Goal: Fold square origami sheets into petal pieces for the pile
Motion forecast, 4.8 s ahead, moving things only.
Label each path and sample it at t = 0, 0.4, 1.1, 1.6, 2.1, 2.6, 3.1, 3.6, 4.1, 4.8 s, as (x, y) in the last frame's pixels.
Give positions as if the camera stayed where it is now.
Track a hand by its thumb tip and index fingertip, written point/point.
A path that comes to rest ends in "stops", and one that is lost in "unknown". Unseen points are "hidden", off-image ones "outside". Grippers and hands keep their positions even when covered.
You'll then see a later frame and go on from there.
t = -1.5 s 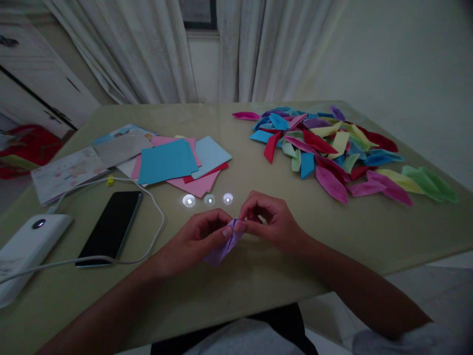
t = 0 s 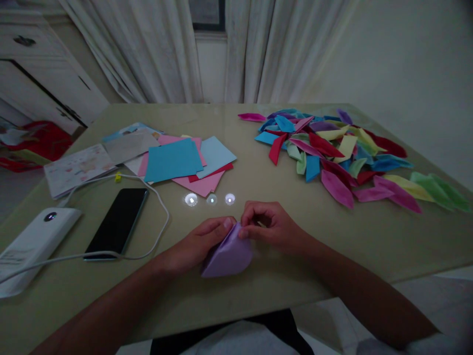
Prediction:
lilac origami paper petal: (228, 253) (228, 249) (228, 237) (233, 248) (236, 253) (231, 251) (232, 249) (230, 239) (227, 246) (232, 252)
left hand: (233, 220)/(236, 238) (233, 219)/(232, 232) (228, 218)/(233, 218) (235, 244)/(233, 227) (242, 254)/(237, 241) (240, 248)/(242, 218) (234, 235)/(237, 209) (227, 225)/(238, 206) (237, 231)/(232, 212) (238, 229)/(240, 219)
right hand: (235, 238)/(244, 232) (239, 241)/(247, 234) (245, 228)/(250, 230) (246, 227)/(249, 229) (244, 229)/(247, 227) (245, 228)/(247, 224) (246, 226)/(251, 223) (249, 221)/(254, 222) (240, 225)/(238, 218) (238, 228)/(244, 214)

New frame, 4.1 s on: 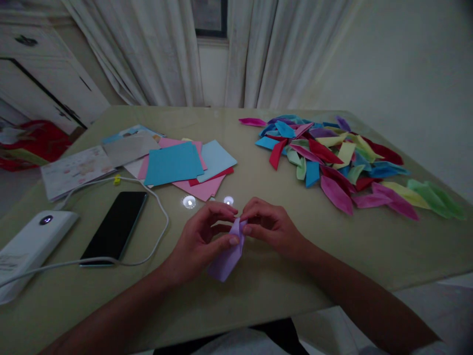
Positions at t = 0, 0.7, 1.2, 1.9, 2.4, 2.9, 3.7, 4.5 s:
lilac origami paper petal: (228, 252) (233, 259) (221, 258) (219, 212) (223, 208) (223, 210) (219, 204) (222, 201)
left hand: (238, 237)/(234, 218) (240, 236)/(241, 225) (239, 235)/(231, 218) (231, 240)/(248, 238) (228, 240)/(236, 238) (231, 242)/(240, 240) (231, 230)/(239, 227) (228, 227)/(237, 224)
right hand: (242, 232)/(240, 224) (240, 234)/(245, 220) (238, 236)/(241, 218) (245, 227)/(238, 211) (241, 227)/(239, 214) (238, 235)/(234, 214) (240, 223)/(236, 214) (245, 216)/(243, 208)

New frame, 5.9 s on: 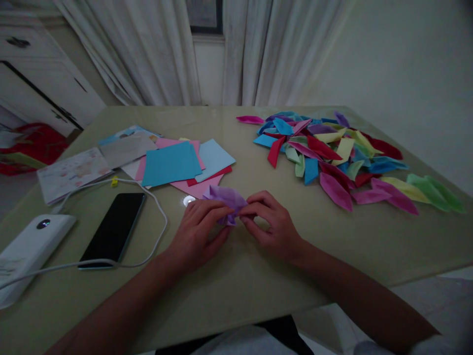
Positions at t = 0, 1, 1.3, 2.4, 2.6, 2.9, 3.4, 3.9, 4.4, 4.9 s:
lilac origami paper petal: (225, 201) (225, 212) (224, 212) (226, 219) (224, 210) (225, 209) (233, 193) (234, 195) stops
left hand: (227, 222)/(232, 211) (227, 226)/(238, 221) (237, 241)/(237, 219) (235, 232)/(236, 224) (231, 229)/(237, 221) (230, 225)/(234, 217) (221, 214)/(210, 190) (217, 207)/(217, 210) (216, 204)/(215, 209) (215, 204)/(216, 206)
right hand: (244, 217)/(238, 217) (240, 222)/(236, 222) (240, 222)/(236, 222) (239, 231)/(236, 230) (240, 227)/(239, 225) (240, 226)/(238, 224) (260, 200)/(260, 199) (258, 197)/(257, 201) (252, 199)/(251, 204) (249, 198)/(247, 202)

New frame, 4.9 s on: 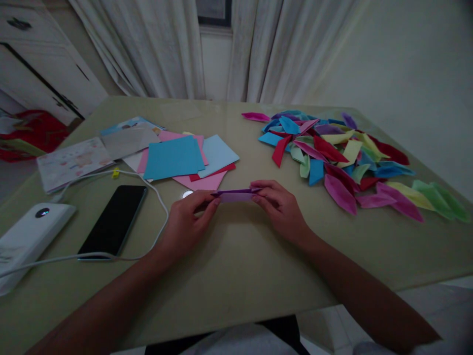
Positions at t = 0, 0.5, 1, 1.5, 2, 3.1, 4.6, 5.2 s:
lilac origami paper petal: (236, 195) (237, 197) (239, 195) (236, 191) (238, 195) (235, 188) (230, 223) (234, 220)
left hand: (218, 201)/(219, 203) (220, 202)/(222, 201) (224, 208)/(226, 201) (214, 201)/(220, 200) (216, 207)/(221, 206) (215, 202)/(220, 199) (241, 230)/(242, 225) (240, 230)/(240, 230)
right hand: (253, 197)/(251, 201) (255, 196)/(252, 204) (255, 197)/(253, 195) (250, 205)/(245, 197) (252, 204)/(245, 202) (256, 197)/(256, 192) (245, 231)/(247, 228) (246, 230)/(247, 227)

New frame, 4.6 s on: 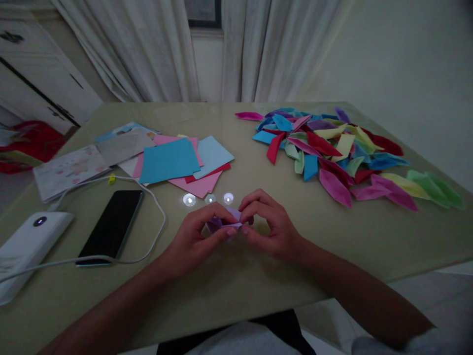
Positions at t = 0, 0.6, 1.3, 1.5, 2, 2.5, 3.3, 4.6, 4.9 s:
lilac origami paper petal: (225, 222) (228, 219) (227, 214) (226, 207) (227, 196) (232, 195) (226, 186) (233, 201) (232, 203)
left hand: (235, 228)/(236, 224) (235, 228)/(235, 228) (232, 227)/(232, 227) (231, 225)/(234, 228) (215, 206)/(211, 186) (216, 205)/(216, 203) (211, 205)/(213, 196) (215, 203)/(221, 203) (215, 205)/(218, 200)
right hand: (239, 229)/(240, 226) (240, 228)/(240, 225) (240, 224)/(238, 222) (237, 228)/(234, 222) (245, 211)/(252, 204) (249, 200)/(249, 203) (251, 197)/(250, 181) (249, 198)/(244, 202) (248, 200)/(248, 203)

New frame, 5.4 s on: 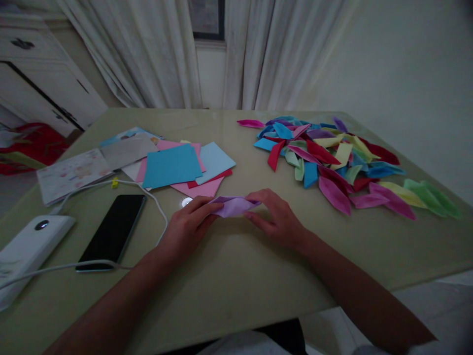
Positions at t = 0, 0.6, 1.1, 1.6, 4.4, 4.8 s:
lilac origami paper petal: (234, 207) (232, 209) (234, 211) (236, 204) (311, 142) (311, 142)
left hand: (216, 213)/(224, 205) (214, 213)/(223, 211) (221, 211)/(220, 211) (215, 203)/(215, 200) unknown
right hand: (247, 214)/(243, 202) (246, 217)/(239, 208) (251, 204)/(248, 207) (262, 192)/(257, 202) unknown

